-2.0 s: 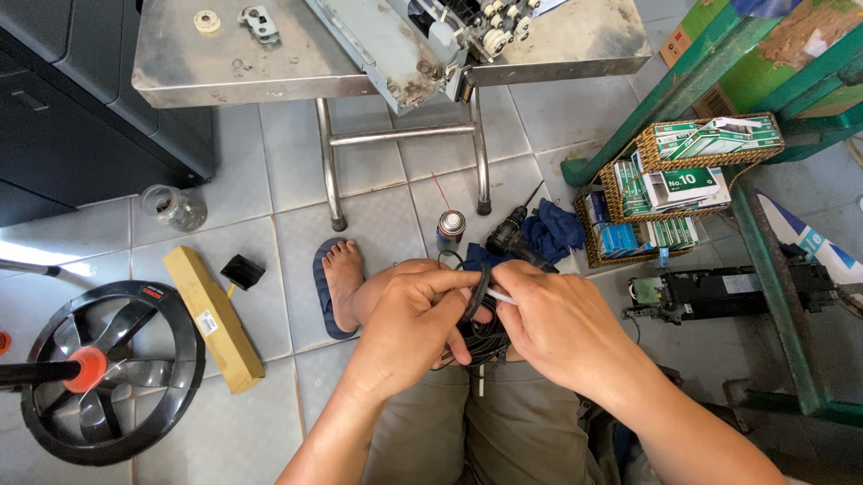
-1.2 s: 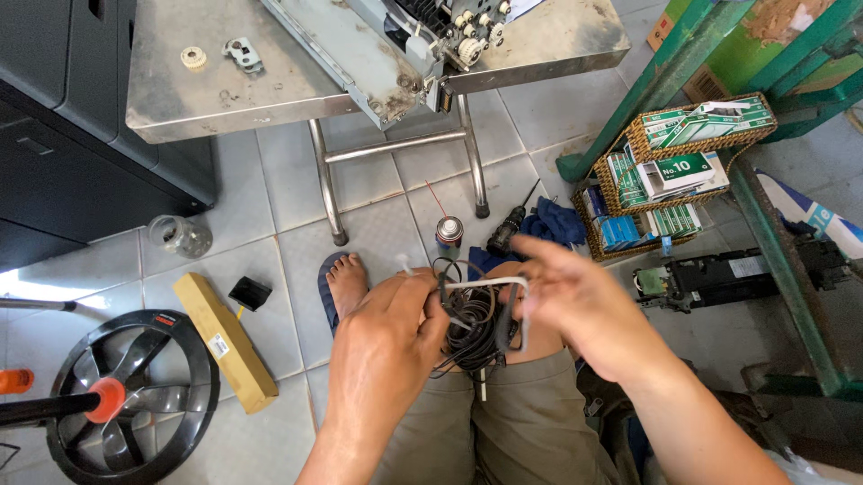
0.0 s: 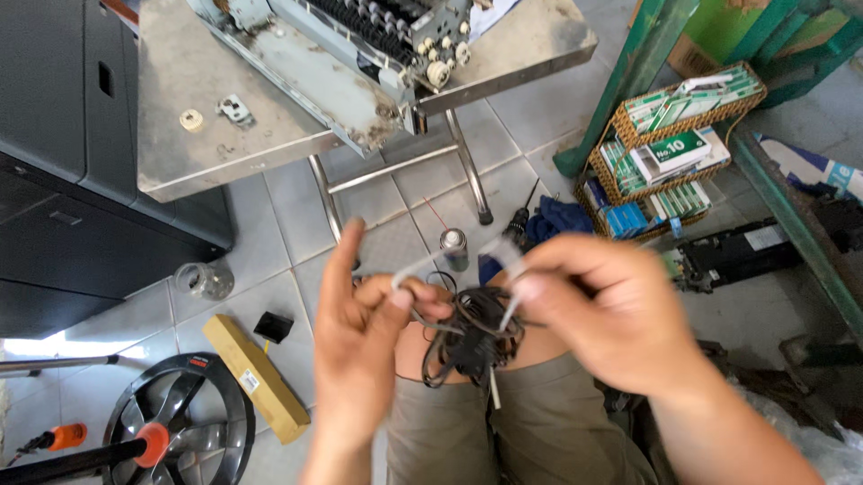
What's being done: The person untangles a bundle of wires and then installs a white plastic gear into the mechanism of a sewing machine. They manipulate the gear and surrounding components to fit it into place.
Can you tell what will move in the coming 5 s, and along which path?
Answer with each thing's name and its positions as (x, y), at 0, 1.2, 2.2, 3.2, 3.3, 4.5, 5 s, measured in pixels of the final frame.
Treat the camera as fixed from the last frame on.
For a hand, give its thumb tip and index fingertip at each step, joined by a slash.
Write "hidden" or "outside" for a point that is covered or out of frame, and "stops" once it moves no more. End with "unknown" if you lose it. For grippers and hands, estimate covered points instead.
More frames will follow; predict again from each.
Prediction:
bundle of black belts tied with white wire: (472, 337) (503, 214) (467, 209) (485, 192) (488, 188) (481, 196) (514, 204)
left hand: (405, 291)/(366, 226) (479, 208)/(492, 214) (460, 194)/(464, 188) (448, 190)/(455, 175) (437, 184)/(445, 170) (417, 213)/(432, 227) (450, 234)/(448, 252)
right hand: (525, 289)/(516, 284) (478, 155)/(483, 156) (483, 213)/(484, 218) (484, 170)/(487, 183) (491, 162)/(490, 175) (650, 76)/(656, 84) (638, 61)/(642, 67)

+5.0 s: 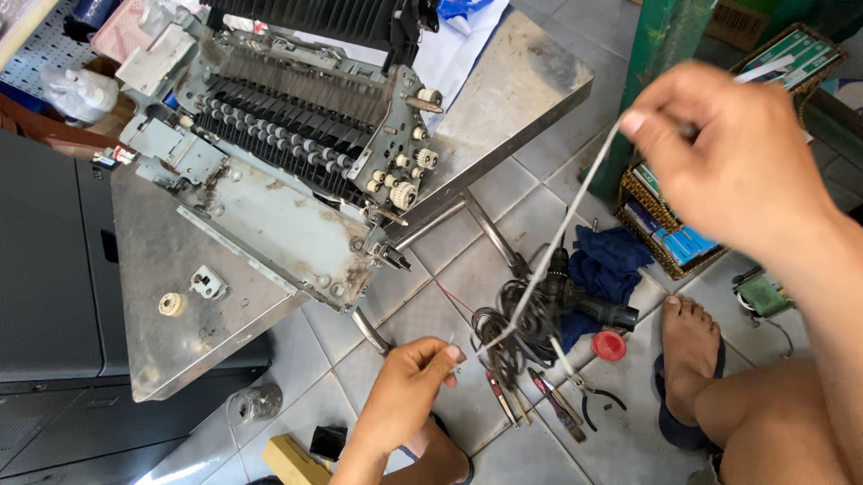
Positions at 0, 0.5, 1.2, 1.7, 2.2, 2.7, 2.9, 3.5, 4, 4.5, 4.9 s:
bundle of black belts tied with white wire: (515, 330) (444, 319) (474, 329) (481, 347) (483, 337) (469, 333) (476, 321) (422, 317) (396, 323) (440, 308) (440, 308)
thin black rubber belt: hidden hidden hidden hidden hidden hidden (507, 371) (444, 270) (456, 268) (471, 266) (405, 176)
left hand: (455, 354)/(458, 370) (463, 342)/(474, 341) (466, 337)/(480, 343) (443, 326)/(448, 329) (454, 325)/(462, 325) (436, 319)/(449, 317) (437, 327)/(445, 336) (381, 330)/(376, 328) (351, 325)/(346, 311) (419, 420)/(421, 408) (324, 269)/(314, 251)
right hand: (636, 123)/(644, 124) (451, 384)/(457, 387) (488, 305)/(479, 294) (469, 334)/(470, 319) (467, 311)/(462, 299) (457, 326)/(459, 313) (486, 284)/(491, 269) (455, 275)/(457, 264) (502, 263)/(484, 228) (499, 232)/(457, 206) (457, 164)/(445, 147)

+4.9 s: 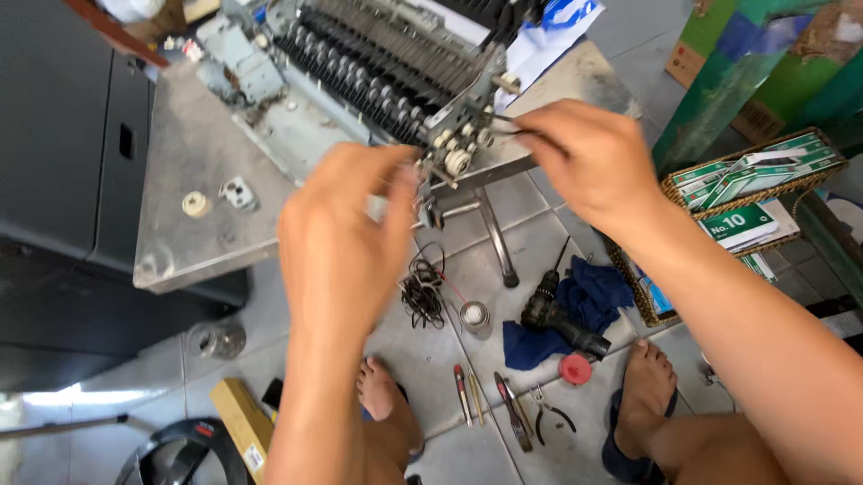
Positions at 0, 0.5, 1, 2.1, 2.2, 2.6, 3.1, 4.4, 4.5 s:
thin black rubber belt: (494, 125) (474, 147) (501, 103) (506, 147) (509, 145) (505, 143) (505, 136) (493, 135) (492, 135)
left hand: (412, 176)/(408, 159) (427, 161)/(414, 134) (455, 152)/(449, 144) (444, 148)/(437, 149) (444, 148)/(437, 150) (445, 145)/(439, 146) (460, 153)/(454, 149) (442, 156)/(437, 148) (442, 156)/(435, 151)
right hand: (527, 136)/(523, 118) (522, 138)/(511, 130) (535, 111)/(524, 93) (517, 108)/(513, 99) (519, 103)/(516, 93) (521, 96)/(515, 88) (528, 78)/(519, 72) (508, 94)/(507, 92) (515, 105)/(524, 104)

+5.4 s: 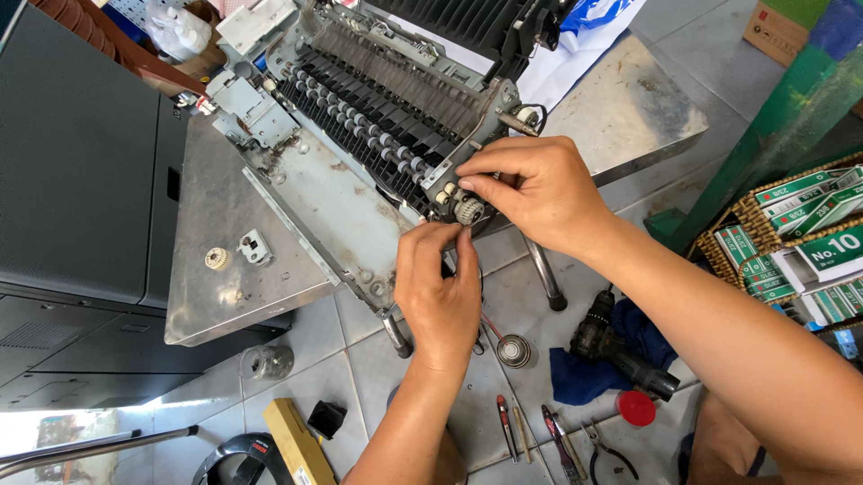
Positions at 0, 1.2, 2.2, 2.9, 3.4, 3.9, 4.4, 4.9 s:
thin black rubber belt: (506, 168) (529, 152) (522, 179) (527, 174) (521, 175) (523, 166) (525, 167) (520, 161)
left hand: (465, 234)/(453, 227) (452, 222)/(443, 195) (461, 226)/(448, 193) (454, 223)/(443, 193) (450, 223)/(441, 193) (494, 224)/(441, 184) (492, 203)/(446, 186) (488, 206)/(443, 184)
right hand: (468, 182)/(463, 170) (467, 193)/(459, 183) (491, 237)/(490, 224) (510, 208)/(511, 197) (503, 199)/(510, 192) (500, 197)/(504, 190) (514, 195)/(513, 189) (515, 170)/(514, 172)

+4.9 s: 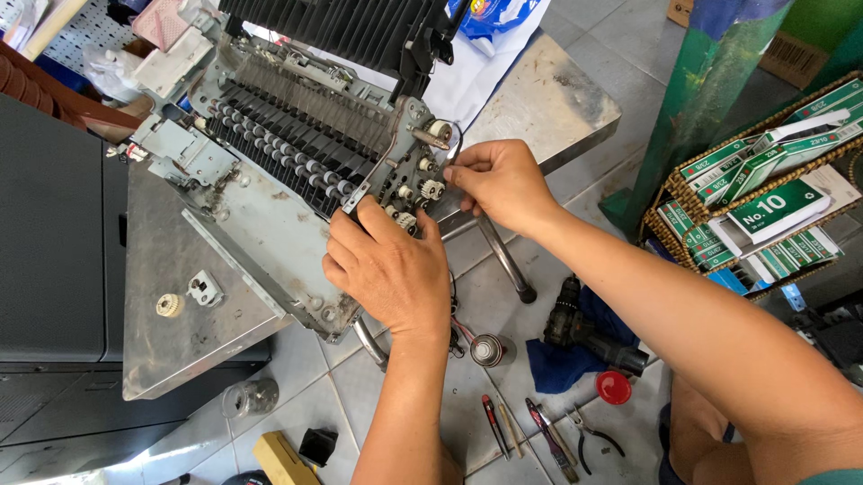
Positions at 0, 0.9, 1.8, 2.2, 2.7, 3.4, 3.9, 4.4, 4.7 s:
thin black rubber belt: (446, 167) (440, 162) (423, 175) (424, 179) (424, 183) (408, 197) stops
left hand: (421, 216)/(369, 202) (422, 217)/(371, 202) (424, 218)/(372, 195) (427, 235)/(373, 196) (410, 261)/(369, 219) (402, 250)/(368, 216) (385, 234)/(366, 219) (380, 229)/(365, 223) (386, 238)/(364, 218)
right hand: (447, 175)/(448, 177) (451, 146)/(453, 146) (435, 178)/(429, 160) (443, 188)/(441, 164) (441, 181)/(439, 168) (423, 194)/(418, 182) (428, 198)/(424, 190) (424, 196)/(424, 187) (423, 192)/(424, 183)

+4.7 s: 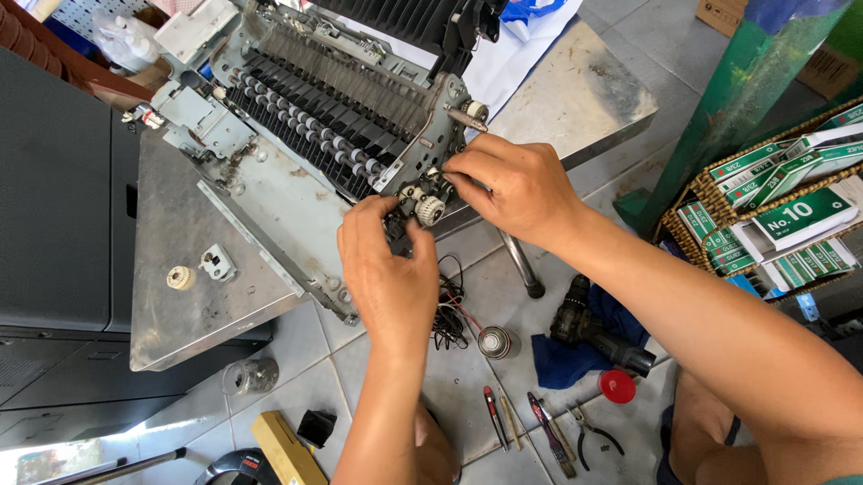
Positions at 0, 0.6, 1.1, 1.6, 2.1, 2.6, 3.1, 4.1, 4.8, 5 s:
left hand: (410, 223)/(390, 200) (407, 225)/(390, 206) (409, 221)/(391, 204) (406, 215)/(393, 206) (405, 216)/(394, 204) (409, 214)/(395, 196) (407, 220)/(398, 194) (393, 221)/(376, 203) (384, 224)/(374, 204) (384, 222)/(377, 203)
right hand: (451, 177)/(452, 167) (452, 169)/(453, 161) (453, 170)/(454, 161) (452, 177)/(454, 170) (453, 188)/(452, 181) (455, 188)/(449, 177) (453, 192)/(452, 187) (444, 189)/(437, 170) (459, 192)/(459, 187) (466, 189)/(468, 184)

